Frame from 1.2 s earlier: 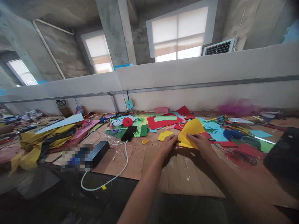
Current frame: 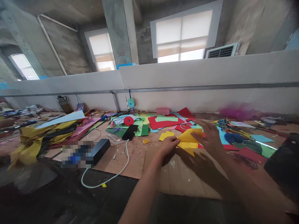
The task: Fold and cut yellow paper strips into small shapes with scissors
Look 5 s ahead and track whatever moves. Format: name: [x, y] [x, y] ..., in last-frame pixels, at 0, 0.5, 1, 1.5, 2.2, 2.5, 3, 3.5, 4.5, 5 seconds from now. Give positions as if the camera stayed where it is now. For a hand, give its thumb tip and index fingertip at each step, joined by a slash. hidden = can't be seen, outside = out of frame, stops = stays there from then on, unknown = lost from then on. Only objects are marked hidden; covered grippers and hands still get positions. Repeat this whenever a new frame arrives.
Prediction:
folded yellow paper: [189, 136] [187, 148] [185, 133] [184, 129] [189, 132] [190, 131] [189, 133] [181, 130] stops
small pink-handled scissors: [215, 155] [215, 155] [215, 155] [215, 155] [215, 155] [215, 155] hidden hidden hidden [205, 149]
left hand: [180, 141]/[179, 144] [181, 143]/[179, 147] [179, 137]/[176, 143] [178, 134]/[177, 141] [181, 136]/[178, 143] [181, 136]/[179, 142] [176, 133]/[181, 146] [175, 132]/[173, 135] [178, 134]/[176, 134] [176, 132]/[175, 133]
right hand: [192, 132]/[193, 122] [182, 140]/[186, 143] [196, 118]/[196, 122] [183, 136]/[186, 139] [185, 136]/[186, 137] [186, 135]/[186, 136] [185, 136]/[185, 134] [184, 140]/[182, 133] [188, 135]/[186, 137] [208, 154]/[204, 150]

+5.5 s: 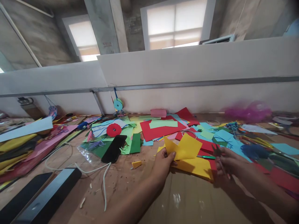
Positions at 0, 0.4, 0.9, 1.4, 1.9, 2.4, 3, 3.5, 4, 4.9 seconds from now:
folded yellow paper: [182, 149] [178, 140] [175, 141] [175, 141] [177, 143] [177, 143] [177, 143] [178, 145] [179, 148] [178, 150]
small pink-handled scissors: [221, 161] [199, 145] [197, 144] [191, 147] [192, 148] [192, 149] [191, 148] [190, 149] [191, 150] [192, 151]
left hand: [178, 152]/[176, 151] [176, 145]/[173, 145] [173, 145]/[170, 146] [173, 145]/[170, 145] [174, 146]/[171, 146] [175, 146]/[171, 146] [176, 147]/[173, 146] [178, 148]/[175, 147] [180, 150]/[179, 150] [181, 152]/[180, 152]
right hand: [218, 158]/[216, 155] [187, 146]/[189, 149] [193, 148]/[193, 145] [191, 149]/[193, 156] [191, 147]/[190, 158] [191, 148]/[190, 158] [190, 148]/[192, 159] [190, 149]/[198, 160] [190, 149]/[194, 161] [191, 150]/[200, 161]

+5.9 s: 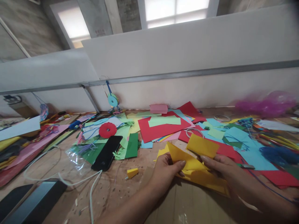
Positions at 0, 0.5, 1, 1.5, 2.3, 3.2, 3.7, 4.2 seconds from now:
folded yellow paper: [182, 159] [183, 155] [191, 158] [191, 160] [194, 162] [197, 161] [197, 160] [198, 163]
small pink-handled scissors: [202, 159] [196, 150] hidden hidden [196, 153] stops
small yellow paper square offcut: [203, 146] [179, 145] stops
left hand: [189, 163]/[186, 160] [178, 160]/[185, 154] [178, 163]/[179, 145] [189, 160]/[183, 164] [192, 168]/[183, 170] [195, 170]/[190, 176] [194, 169]/[187, 175] [194, 172]/[188, 177]
right hand: [202, 154]/[201, 165] [202, 153]/[196, 141] [206, 167]/[200, 167] [204, 169]/[200, 163] [200, 168]/[200, 170] [198, 165]/[202, 169] [200, 166]/[204, 166] [196, 167]/[198, 164]

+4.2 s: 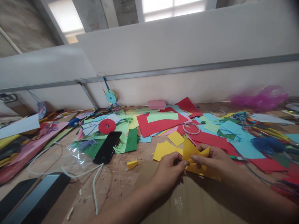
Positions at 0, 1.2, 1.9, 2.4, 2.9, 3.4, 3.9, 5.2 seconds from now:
folded yellow paper: [193, 154] [192, 154] [192, 156] [196, 154] [202, 155] [202, 156] [193, 153] [191, 155]
left hand: [189, 161]/[183, 166] [190, 160]/[186, 168] [192, 167]/[185, 172] [189, 160]/[186, 170] [187, 156]/[189, 170] [190, 160]/[187, 172] [184, 153]/[184, 165] [185, 156]/[182, 168]
right hand: [191, 157]/[193, 155] [190, 159]/[191, 162] [194, 158]/[191, 155] [195, 157]/[194, 154] [196, 159]/[199, 154] [196, 161]/[199, 156] [196, 151]/[191, 143] [192, 155]/[192, 151]

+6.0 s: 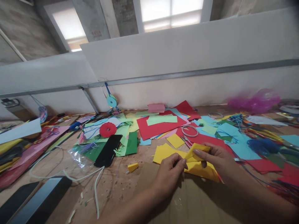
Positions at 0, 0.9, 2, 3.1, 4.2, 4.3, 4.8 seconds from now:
folded yellow paper: [195, 153] [194, 160] [188, 155] [181, 150] [182, 155] stops
small pink-handled scissors: [188, 142] [188, 142] [188, 142] [203, 136] [192, 149] [192, 150] [193, 153]
left hand: [185, 159]/[185, 169] [189, 160]/[184, 169] [188, 156]/[182, 166] [187, 152]/[182, 152] [186, 154]/[184, 154] stops
right hand: [194, 151]/[196, 155] [195, 148]/[198, 154] [199, 140]/[200, 146] [204, 152]/[198, 142] [193, 148]/[188, 155] [192, 149]/[188, 156] [192, 151]/[192, 159]

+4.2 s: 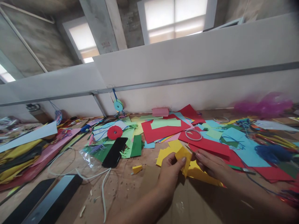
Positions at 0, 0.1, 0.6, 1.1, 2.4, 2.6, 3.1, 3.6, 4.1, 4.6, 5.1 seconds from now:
folded yellow paper: [184, 159] [184, 159] [185, 160] [185, 161] [186, 162] [186, 161] [186, 160] [187, 162] stops
left hand: [188, 157]/[187, 157] [187, 158]/[187, 157] [189, 158]/[188, 159] [190, 159]/[188, 159] [190, 159]/[189, 160] [190, 159]/[190, 160] [188, 158]/[188, 158] [192, 160]/[190, 159] [193, 161]/[192, 159] stops
right hand: [196, 152]/[191, 159] [195, 153]/[191, 160] [194, 155]/[195, 164] [193, 155]/[196, 165] [193, 155]/[197, 164] [193, 156]/[197, 165] [199, 147]/[196, 157] [194, 153]/[200, 164] [195, 153]/[201, 164] [195, 152]/[198, 163] [199, 149]/[195, 146]

